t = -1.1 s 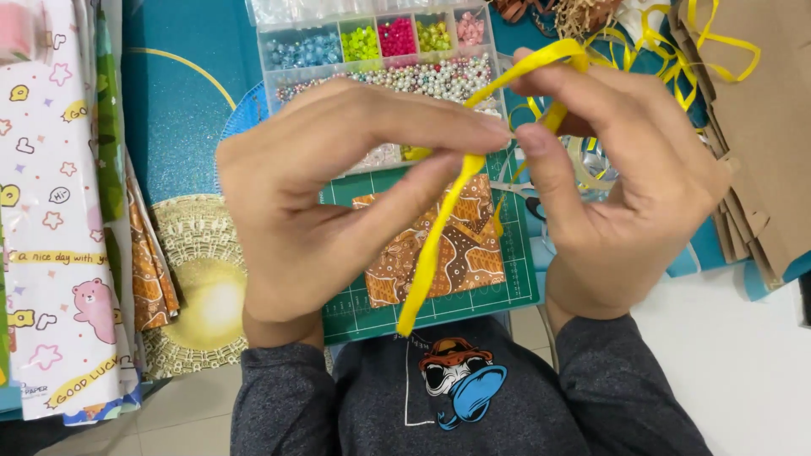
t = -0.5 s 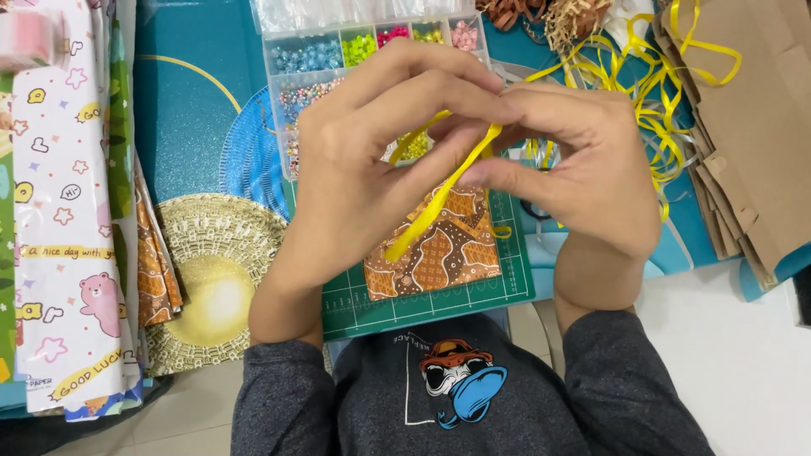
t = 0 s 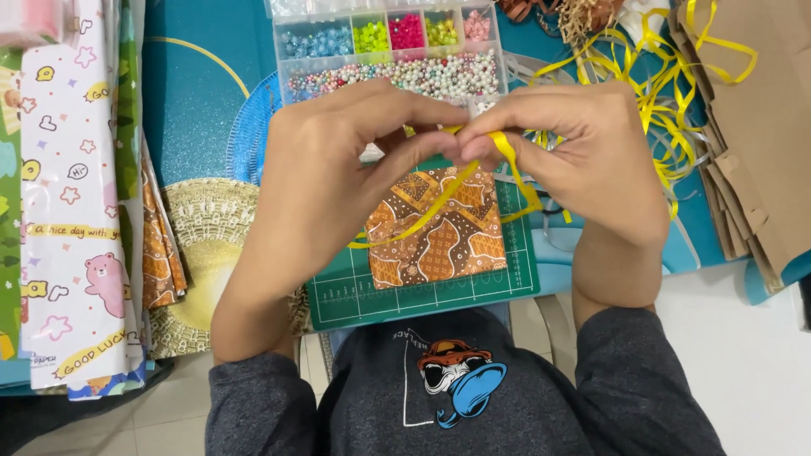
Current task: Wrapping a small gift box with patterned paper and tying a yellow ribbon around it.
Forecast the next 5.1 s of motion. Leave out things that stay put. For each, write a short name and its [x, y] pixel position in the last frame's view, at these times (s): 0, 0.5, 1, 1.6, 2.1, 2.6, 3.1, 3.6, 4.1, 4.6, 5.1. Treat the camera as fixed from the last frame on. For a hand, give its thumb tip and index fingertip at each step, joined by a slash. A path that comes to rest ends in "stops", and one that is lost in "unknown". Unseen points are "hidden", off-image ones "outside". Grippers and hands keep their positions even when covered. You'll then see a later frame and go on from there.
gift box wrapped in orange patterned paper: [435, 225] [435, 225] [435, 225] [435, 220] [446, 239] [442, 239] [446, 229] [443, 233] [442, 239] [446, 246] [444, 236]
length of yellow ribbon: [469, 170] [425, 225] [427, 230] [430, 223] [441, 227] [442, 224] [447, 214] [449, 218] [446, 233] [450, 243] [452, 244]
left hand: [456, 141]/[468, 122] [406, 376]/[396, 372] [458, 338]/[459, 294] [439, 232]/[417, 255] [436, 254]/[425, 253] [440, 303]/[438, 299] [393, 281]/[403, 289] [404, 287]/[409, 305] [380, 272]/[379, 292] [391, 263]/[390, 277] [391, 249]/[387, 258]
right hand: [488, 125]/[465, 150] [489, 20]/[479, 57] [455, 105]/[451, 21] [439, 214]/[436, 198] [450, 206]/[461, 199] [455, 196]/[469, 196] [477, 202]/[492, 198] [499, 214]/[505, 215] [497, 225]/[502, 222] [495, 236]/[483, 199] [504, 246]/[487, 173]

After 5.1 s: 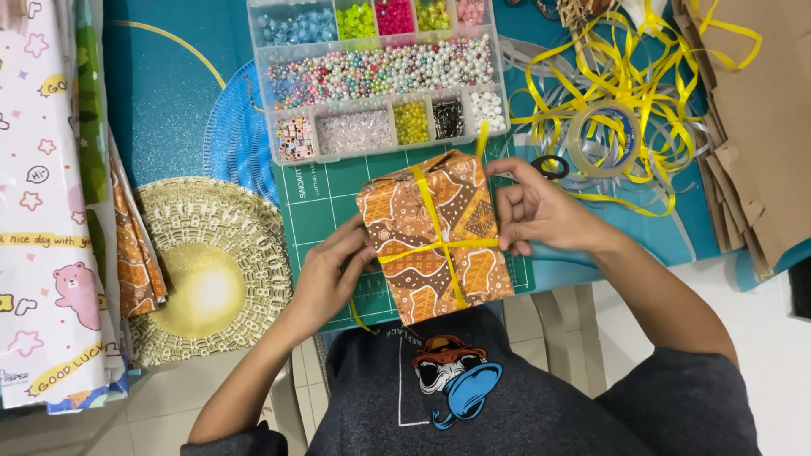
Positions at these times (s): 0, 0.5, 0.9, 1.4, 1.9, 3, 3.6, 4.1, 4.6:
gift box wrapped in orange patterned paper: [436, 237] [443, 237] [436, 218] [444, 216] [444, 216] [444, 216] [444, 216] [444, 216] [452, 227]
length of yellow ribbon: [445, 244] [449, 234] [436, 218] [445, 213] [447, 209] [440, 205] [442, 203] [442, 209] [448, 227]
left hand: [381, 251]/[377, 260] [372, 238]/[366, 245] [370, 227]/[371, 224] [327, 216]/[337, 214] [454, 196]/[470, 195] [430, 178]/[427, 211] [454, 195]/[444, 188] [442, 175]/[430, 169] [414, 213]/[402, 213]
right hand: [498, 246]/[481, 169] [496, 229]/[474, 211] [491, 216]/[474, 230] [533, 172]/[534, 178] [478, 205]/[473, 195] [457, 210]/[449, 212] [449, 217]/[441, 216] [446, 260]/[444, 261] [478, 227]/[487, 221]

